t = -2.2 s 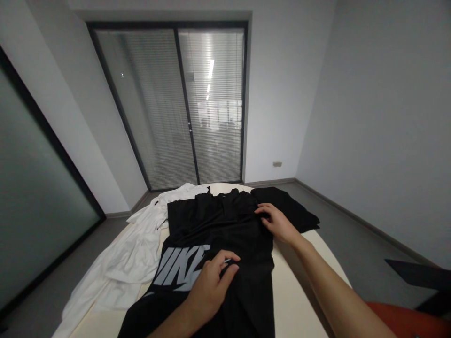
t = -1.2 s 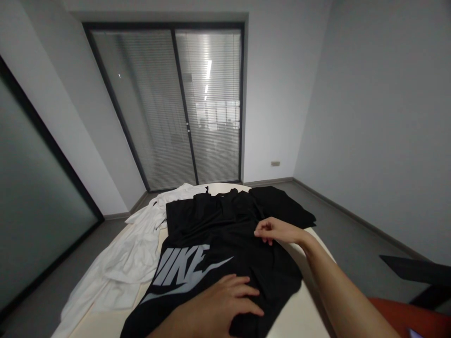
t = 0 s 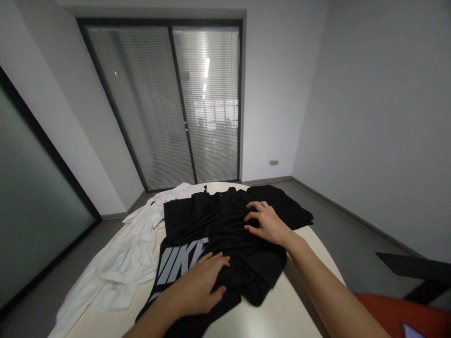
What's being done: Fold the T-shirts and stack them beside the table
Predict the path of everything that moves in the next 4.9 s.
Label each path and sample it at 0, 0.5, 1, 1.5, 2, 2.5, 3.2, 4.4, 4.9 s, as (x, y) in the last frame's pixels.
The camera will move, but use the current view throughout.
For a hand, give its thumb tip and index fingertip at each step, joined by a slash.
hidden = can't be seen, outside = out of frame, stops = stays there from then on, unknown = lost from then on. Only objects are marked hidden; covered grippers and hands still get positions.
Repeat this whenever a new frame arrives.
black Nike T-shirt: (217, 246) (215, 241) (215, 242) (213, 238) (214, 237) (220, 249) (224, 251) (229, 258) (225, 260)
left hand: (221, 290)/(234, 265) (201, 262)/(220, 263) (202, 254)/(216, 246) (215, 256)/(222, 241) (210, 275)/(223, 256) (231, 321)/(240, 274) outside/(237, 272) (227, 287)/(228, 252) (212, 241)/(208, 234)
right hand: (247, 230)/(245, 224) (246, 251)/(238, 248) (244, 270)/(238, 258) (268, 206)/(268, 208) (273, 206)/(268, 201) (276, 222)/(260, 219) (288, 289)/(272, 263) (242, 247)/(242, 240) (234, 238)/(237, 233)

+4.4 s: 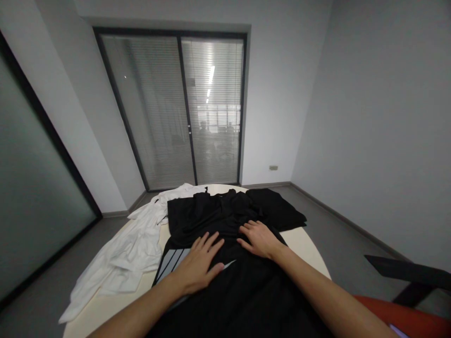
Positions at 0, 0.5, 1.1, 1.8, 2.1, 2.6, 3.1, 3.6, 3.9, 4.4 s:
black Nike T-shirt: (227, 252) (223, 254) (218, 249) (217, 246) (221, 244) (226, 248) (226, 252) (226, 256) (225, 259) (223, 262)
left hand: (224, 276)/(226, 246) (211, 236)/(208, 230) (187, 203)/(186, 196) (169, 191)/(169, 189) (191, 198)/(190, 192) (208, 226)/(204, 216) (206, 226)/(205, 219) (213, 237)/(212, 226) (215, 243)/(213, 228) (216, 249)/(209, 233)
right hand: (238, 243)/(239, 237) (232, 235)/(235, 231) (249, 199)/(250, 198) (251, 193)/(253, 192) (253, 196)/(255, 194) (257, 197)/(260, 192) (258, 202)/(261, 196) (264, 232)/(275, 233) (272, 245)/(278, 240) (243, 221)/(247, 215)

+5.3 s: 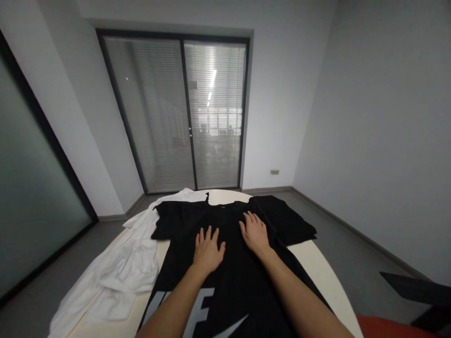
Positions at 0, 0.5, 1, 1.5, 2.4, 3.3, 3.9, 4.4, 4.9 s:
left hand: (223, 242)/(217, 228) (225, 244)/(220, 230) (225, 245)/(220, 230) (225, 245)/(220, 230) (225, 245)/(220, 230) (222, 240)/(220, 226) (237, 251)/(239, 243) (233, 252)/(235, 245) (233, 251)/(237, 231)
right hand: (242, 221)/(245, 213) (265, 218)/(268, 217) (262, 219)/(265, 214) (261, 216)/(265, 217) (258, 213)/(264, 215) (260, 222)/(260, 216) (248, 222)/(243, 210) (240, 246)/(241, 233) (243, 253)/(249, 244)

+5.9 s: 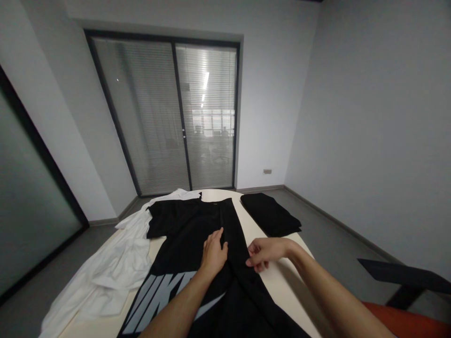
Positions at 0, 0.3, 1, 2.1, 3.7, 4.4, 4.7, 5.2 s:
black Nike T-shirt: (208, 267) (208, 267) (208, 264) (212, 257) (212, 259) (213, 261) (214, 264) (216, 265)
left hand: (224, 242)/(223, 228) (226, 239)/(228, 229) (230, 243)/(225, 230) (252, 301)/(265, 279) unknown
right hand: (246, 268)/(256, 265) (249, 275)/(247, 265) (230, 224)/(228, 218) (232, 221)/(232, 214) (233, 223)/(233, 215) (233, 228)/(228, 219) (232, 228)/(229, 222) (231, 225)/(233, 220)

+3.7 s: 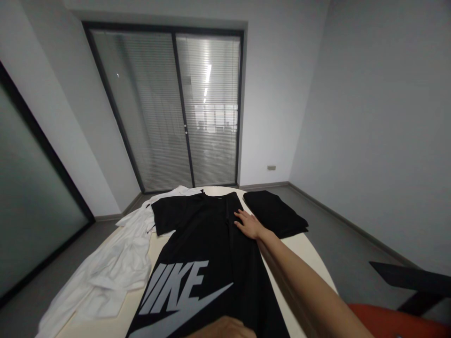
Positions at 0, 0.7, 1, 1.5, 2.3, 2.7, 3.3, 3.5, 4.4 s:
right hand: (235, 222)/(235, 214) (235, 227)/(230, 218) (234, 227)/(230, 221) (233, 225)/(235, 219) (236, 225)/(236, 216) (236, 224)/(236, 215) (215, 227)/(211, 223) (191, 233)/(189, 228) (198, 211)/(207, 203)

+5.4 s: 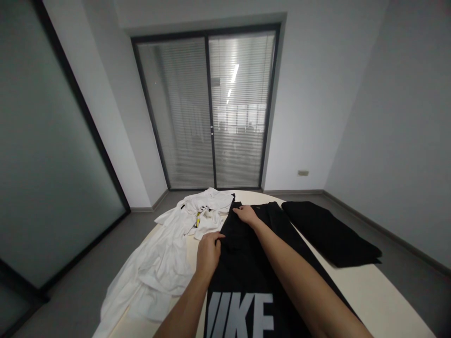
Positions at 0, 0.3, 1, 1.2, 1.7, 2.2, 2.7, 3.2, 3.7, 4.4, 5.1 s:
black Nike T-shirt: (258, 278) (257, 276) (259, 278) (259, 280) (268, 282) (276, 282) (278, 284) (272, 274) (268, 270) (273, 284) (276, 287)
left hand: (217, 241)/(224, 236) (213, 237)/(220, 230) (218, 235)/(220, 230) (223, 235)/(221, 226) (243, 246)/(238, 235) (254, 271)/(263, 258) (272, 294)/(271, 268) (260, 275)/(257, 260) (246, 274)/(243, 271) (254, 281)/(263, 275) (273, 303)/(281, 301)

